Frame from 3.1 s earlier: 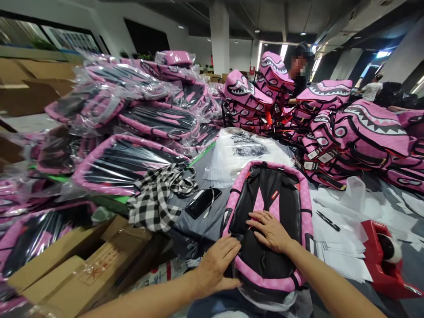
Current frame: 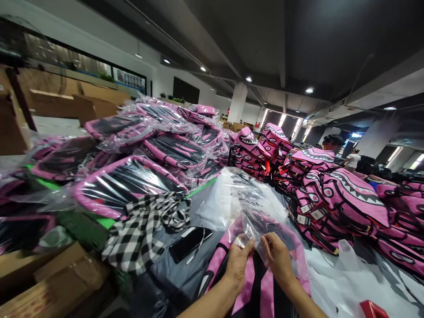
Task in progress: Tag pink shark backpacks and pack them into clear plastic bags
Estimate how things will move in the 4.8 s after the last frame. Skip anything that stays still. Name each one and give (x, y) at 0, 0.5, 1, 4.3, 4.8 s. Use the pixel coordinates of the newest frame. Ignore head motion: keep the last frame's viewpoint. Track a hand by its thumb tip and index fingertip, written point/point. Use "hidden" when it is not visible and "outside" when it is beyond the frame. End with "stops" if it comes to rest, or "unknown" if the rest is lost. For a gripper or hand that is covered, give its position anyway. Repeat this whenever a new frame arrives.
clear plastic bag: (255, 231) (244, 243) (239, 237) hidden (256, 261)
left hand: (256, 237)/(251, 236) (230, 260)/(221, 273) (207, 250)/(215, 244) unknown
right hand: (262, 237)/(261, 245) (260, 221)/(259, 234) (268, 244)/(263, 245) unknown

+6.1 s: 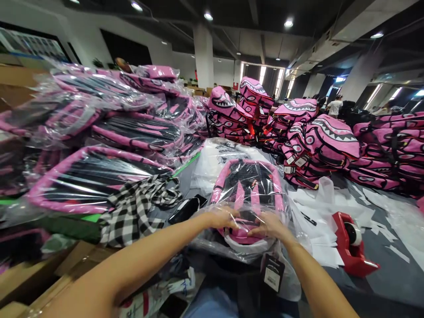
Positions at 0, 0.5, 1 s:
left hand: (236, 231)/(236, 224) (242, 249)/(244, 231) (245, 248)/(252, 236)
right hand: (250, 232)/(258, 227) (253, 241)/(256, 236) (280, 275)/(285, 255)

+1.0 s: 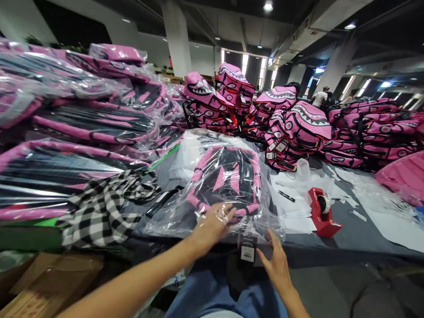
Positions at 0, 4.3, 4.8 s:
clear plastic bag: (224, 193) (223, 207) (229, 209)
left hand: (228, 230)/(235, 218) (164, 238)/(169, 251) (150, 240)/(157, 235)

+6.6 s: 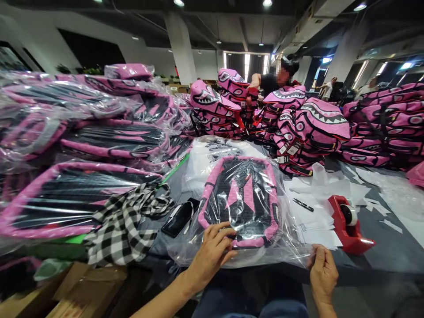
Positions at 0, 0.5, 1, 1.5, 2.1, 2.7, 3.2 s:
strip of clear tape: hidden hidden (368, 239) (365, 235) (302, 231) (270, 211) hidden
left hand: (234, 248)/(231, 250) (239, 233)/(233, 239) (239, 233)/(234, 238) (238, 232)/(233, 239) (238, 232)/(237, 236) (238, 231)/(238, 237) (236, 239)/(235, 237)
right hand: (320, 246)/(312, 247) (309, 234)/(305, 238) (370, 232)/(375, 239) (368, 230)/(373, 240) (302, 236)/(309, 246) (268, 218)/(268, 215) (259, 254)/(249, 234)

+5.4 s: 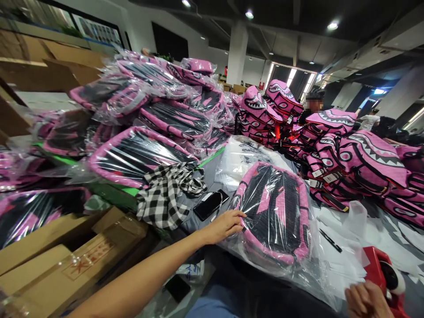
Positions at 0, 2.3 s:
pink and black shark backpack: (273, 212) outside
clear plastic bag: (273, 219) outside
left hand: (243, 226)/(241, 231) (83, 55)/(102, 53)
right hand: (344, 273)/(335, 278) outside

